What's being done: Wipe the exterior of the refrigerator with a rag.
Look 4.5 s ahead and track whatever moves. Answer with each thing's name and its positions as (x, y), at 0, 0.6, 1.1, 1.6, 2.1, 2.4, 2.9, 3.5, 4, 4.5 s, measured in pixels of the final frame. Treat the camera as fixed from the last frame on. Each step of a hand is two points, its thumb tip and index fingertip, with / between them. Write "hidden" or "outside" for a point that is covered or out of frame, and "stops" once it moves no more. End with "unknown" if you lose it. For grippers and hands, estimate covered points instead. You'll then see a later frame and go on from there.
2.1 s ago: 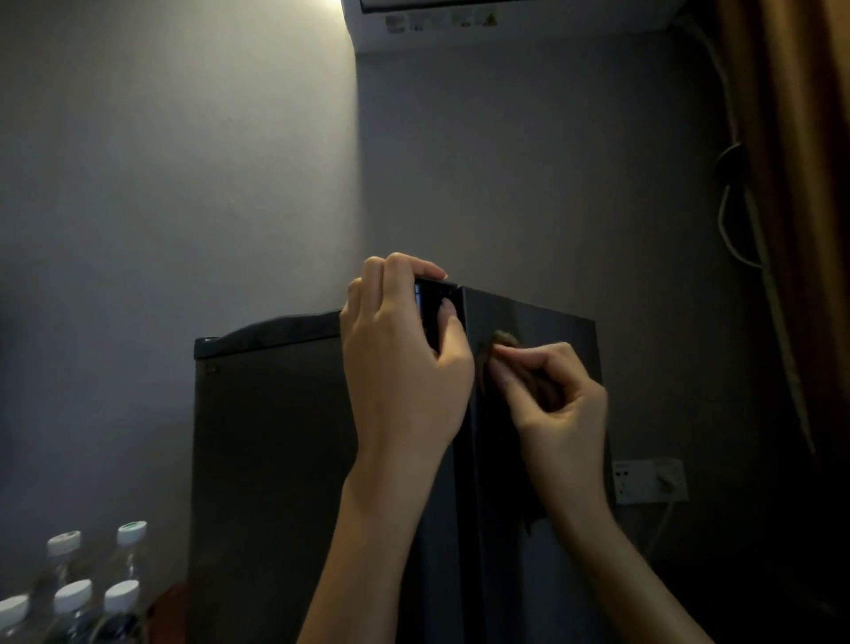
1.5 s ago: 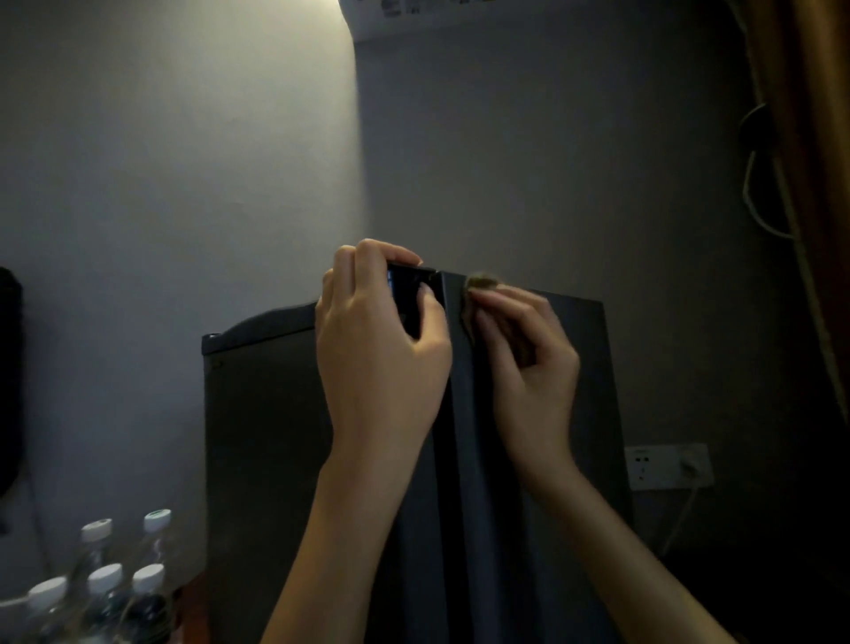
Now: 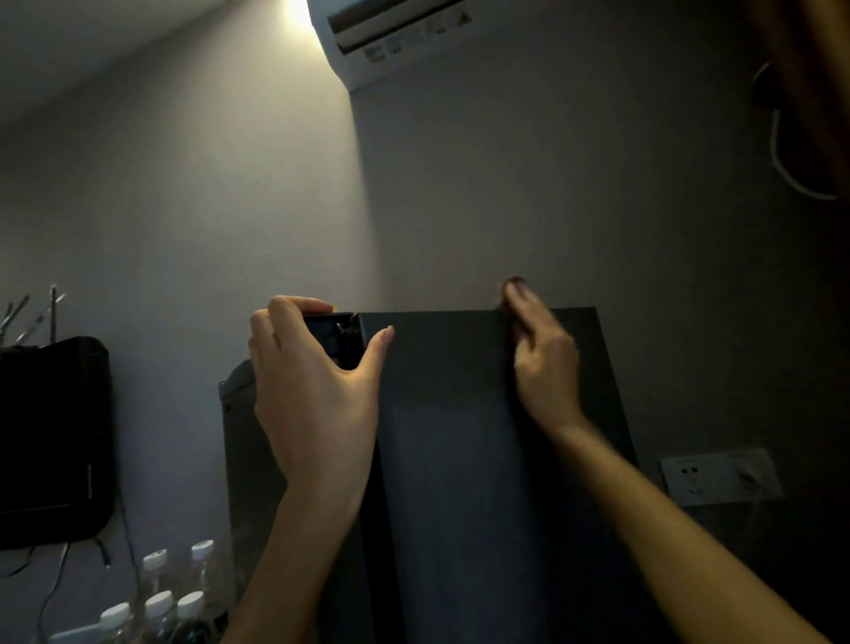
brown rag: (511, 303) (577, 308) (580, 299) (543, 303) (543, 320) (418, 310) (435, 361) (460, 310) (472, 298) (516, 314)
left hand: (392, 322)/(328, 310) (389, 323)/(327, 310) (385, 324)/(326, 308) (380, 323)/(326, 307) (371, 320)/(325, 305) (321, 312)/(325, 315) (292, 314)/(326, 319) (351, 321)/(331, 312) (368, 314)/(328, 308) (373, 318)/(327, 306)
right hand: (519, 329)/(510, 287) (577, 326)/(574, 296) (581, 314)/(579, 289) (549, 330)/(542, 289) (546, 345)/(548, 306) (426, 343)/(426, 290) (447, 423)/(436, 354) (466, 352)/(461, 307) (478, 336)/(473, 292) (516, 345)/(516, 312)

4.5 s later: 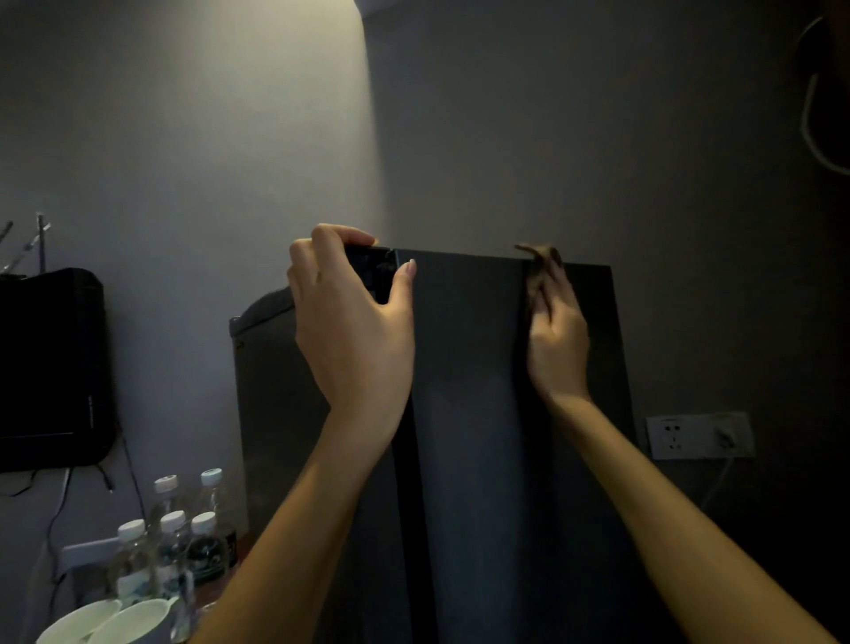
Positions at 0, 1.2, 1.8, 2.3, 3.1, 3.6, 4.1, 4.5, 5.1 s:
brown rag: (539, 266) (502, 267) (613, 282) (383, 226) (461, 264) (405, 292) (473, 243) (548, 255) (555, 288)
left hand: (411, 254)/(366, 238) (409, 256)/(368, 240) (411, 258)/(373, 241) (341, 234)/(359, 246) (328, 232)/(360, 240) (339, 233)/(363, 240) (382, 263)/(365, 238) (402, 251)/(365, 237) (404, 258)/(364, 237)
right hand: (537, 296)/(538, 264) (525, 323)/(507, 270) (606, 304)/(596, 289) (382, 278)/(391, 216) (426, 235)/(487, 211) (404, 314)/(387, 260) (452, 238)/(457, 210) (545, 256)/(554, 227) (560, 301)/(553, 264)

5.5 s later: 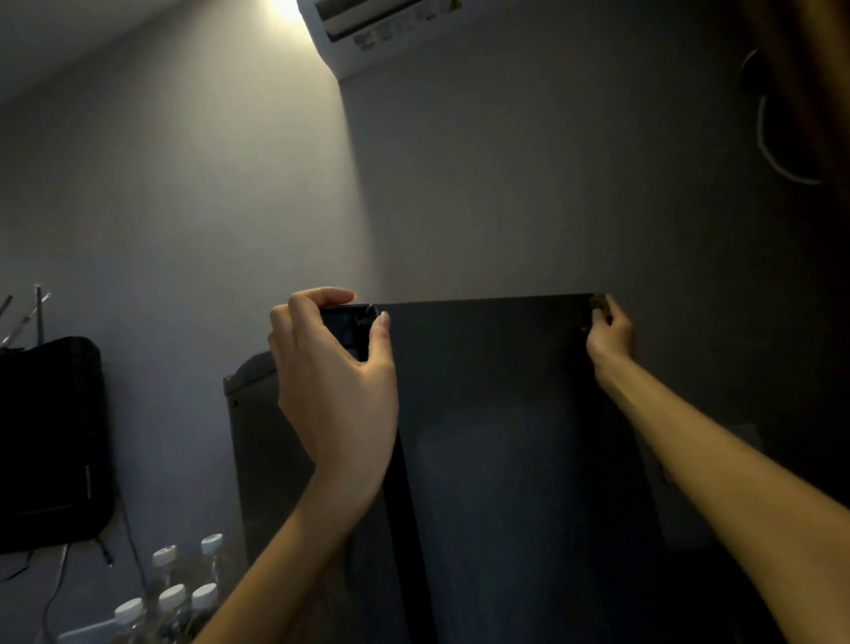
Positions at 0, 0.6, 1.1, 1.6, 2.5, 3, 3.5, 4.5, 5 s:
brown rag: (598, 312) (397, 322) (385, 348) (456, 477) (461, 513) (489, 497) (501, 468) (565, 435) (593, 406)
left hand: (383, 309)/(345, 295) (357, 313)/(344, 300) (344, 360)/(317, 297) (370, 467)/(317, 402) (393, 473)/(318, 403) stops
right hand: (597, 311)/(606, 294) (405, 352)/(400, 293) (396, 376)/(386, 319) (436, 499)/(422, 450) (484, 533)/(447, 494) (511, 520)/(480, 476) (524, 500)/(501, 451) (585, 474)/(560, 420) (603, 436)/(588, 387)

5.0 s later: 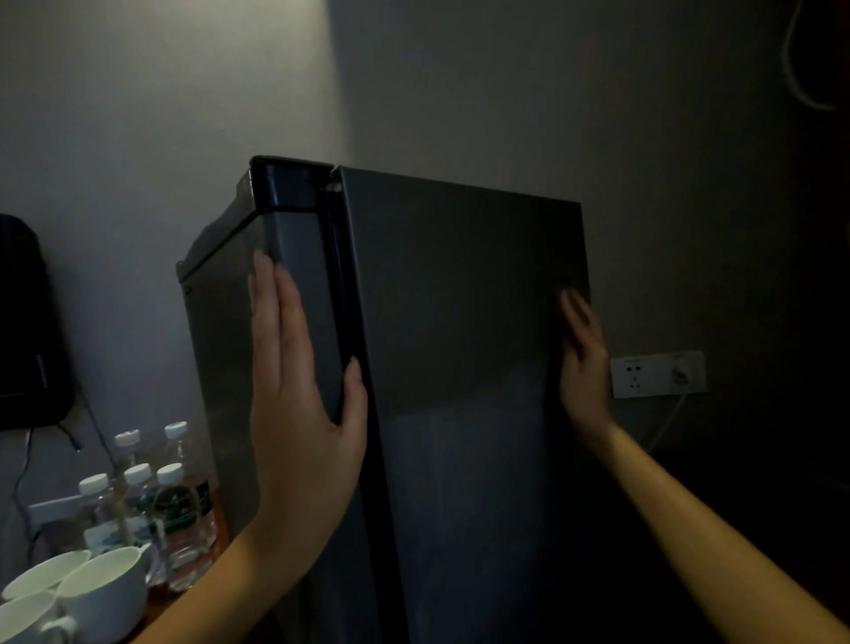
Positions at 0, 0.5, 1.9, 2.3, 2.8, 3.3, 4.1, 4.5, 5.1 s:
brown rag: (563, 316) (532, 336) (486, 290) (595, 301) (362, 291) (591, 267) (407, 204) (451, 392) (388, 452)
left hand: (348, 355)/(276, 270) (350, 354)/(277, 268) (348, 354)/(276, 272) (348, 354)/(276, 272) (345, 359)/(275, 274) (350, 355)/(276, 268) (347, 355)/(274, 273) (348, 361)/(273, 283) (370, 492)/(300, 425)
right hand: (568, 345)/(561, 297) (542, 365)/(526, 318) (499, 331)/(497, 275) (588, 304)/(601, 285) (384, 335)/(375, 267) (581, 276)/(599, 250) (431, 234)/(414, 175) (469, 422)/(465, 362) (396, 489)/(402, 427)

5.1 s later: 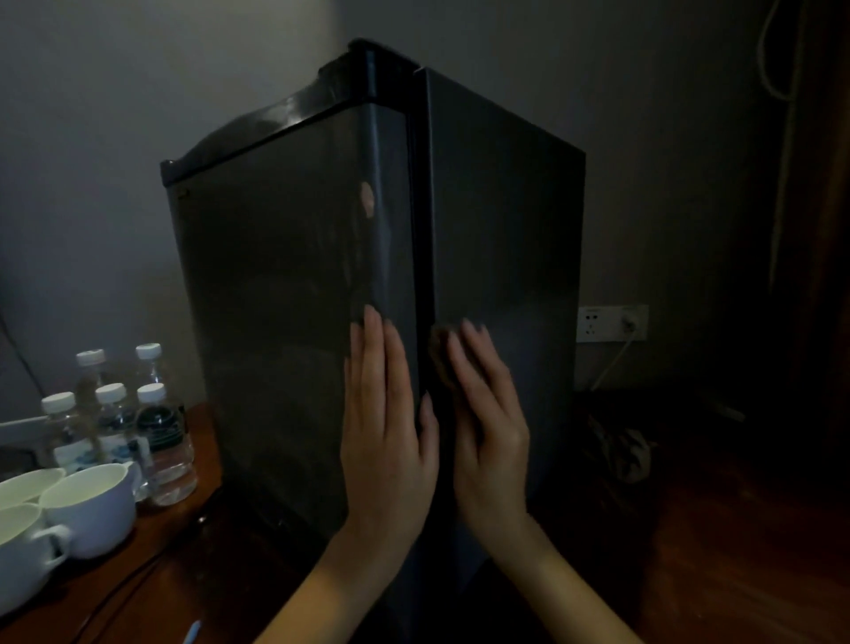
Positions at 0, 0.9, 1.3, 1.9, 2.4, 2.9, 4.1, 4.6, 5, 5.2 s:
brown rag: (444, 356) (455, 376) (486, 369) (457, 371) (478, 353) (501, 323) (569, 339) (580, 348) (570, 284) (573, 339)
right hand: (451, 387)/(457, 334) (456, 414)/(461, 362) (481, 410)/(491, 352) (463, 413)/(467, 352) (487, 393)/(482, 334) (507, 364)/(505, 305) (563, 361)/(569, 320) (573, 366)/(578, 329) (570, 304)/(571, 259) (568, 356)/(578, 316)

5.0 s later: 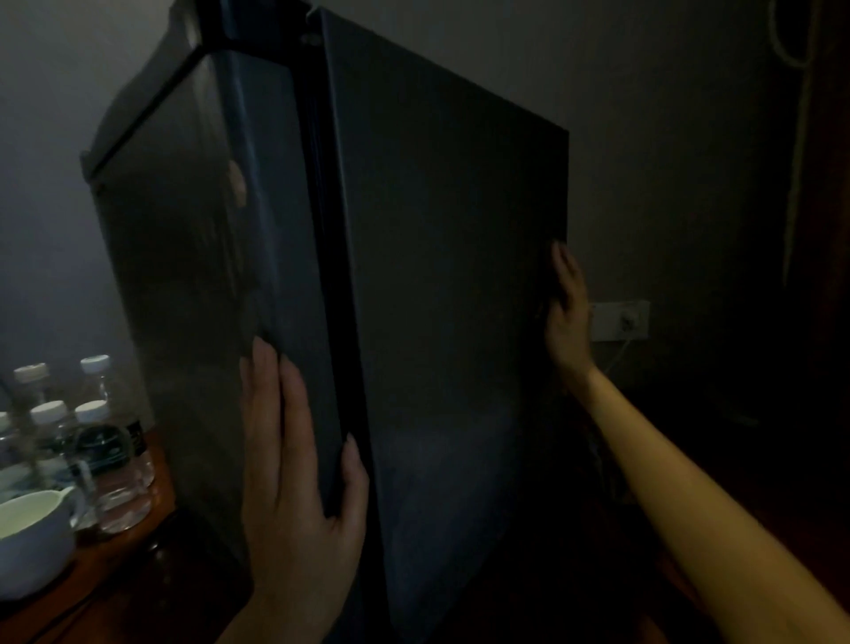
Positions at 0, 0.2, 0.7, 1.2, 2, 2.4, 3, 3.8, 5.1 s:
brown rag: (552, 281) (559, 343) (555, 353) (563, 305) (350, 420) (386, 417) (568, 357) (536, 428) (553, 360)
left hand: (348, 427)/(281, 353) (346, 428)/(283, 353) (347, 428)/(279, 352) (350, 428)/(283, 353) (305, 434)/(273, 359) (306, 434)/(280, 362) (308, 434)/(278, 362) (351, 429)/(283, 358) (349, 430)/(282, 360)
right hand: (552, 304)/(552, 253) (553, 362)/(564, 317) (549, 367)/(562, 326) (558, 321)/(566, 282) (356, 474)/(349, 396) (416, 434)/(386, 388) (562, 370)/(574, 336) (532, 444)/(546, 398) (547, 378)/(558, 333)

